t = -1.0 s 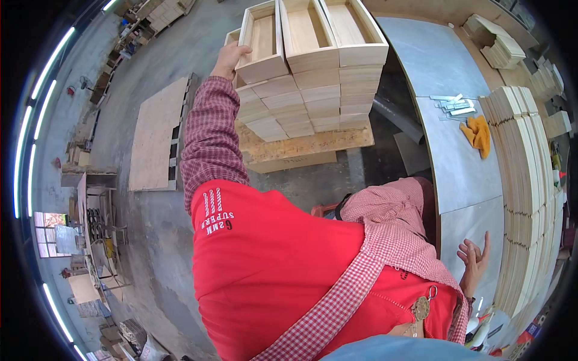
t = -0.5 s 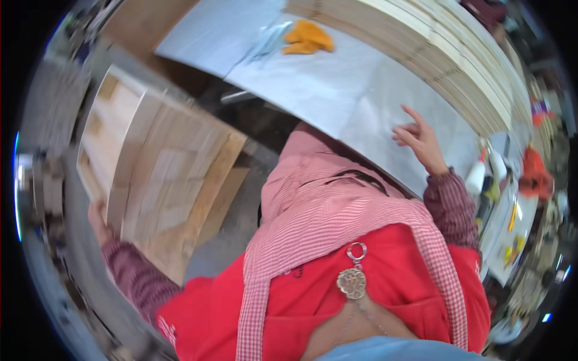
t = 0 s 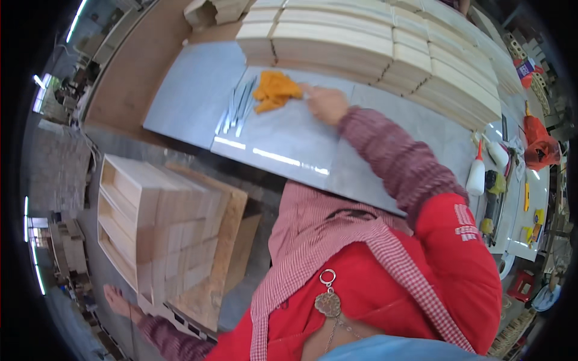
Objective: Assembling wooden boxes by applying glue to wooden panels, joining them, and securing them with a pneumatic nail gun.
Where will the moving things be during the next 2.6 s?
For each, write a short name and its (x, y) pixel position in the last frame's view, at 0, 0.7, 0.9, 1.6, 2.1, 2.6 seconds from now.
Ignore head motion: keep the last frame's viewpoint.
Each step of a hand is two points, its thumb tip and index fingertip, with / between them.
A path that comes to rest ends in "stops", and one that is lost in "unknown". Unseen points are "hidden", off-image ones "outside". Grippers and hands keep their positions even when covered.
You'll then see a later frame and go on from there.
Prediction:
orange cloth: (275, 90) (289, 91) (292, 93) (290, 99) stops
bunch of long grooved wooden panels: hidden hidden hidden (395, 19) (395, 22) (397, 101)
left hand: (107, 284)/(106, 280) (245, 130)/(242, 120) (275, 90)/(271, 80) (333, 11)/(325, 5) (329, 16)/(324, 9) (252, 75)/(267, 69)
right hand: (310, 97)/(303, 85) (307, 104)/(306, 98) (321, 113)/(314, 101) (477, 83)/(469, 77) (460, 43)/(456, 47) (486, 145)/(481, 143)

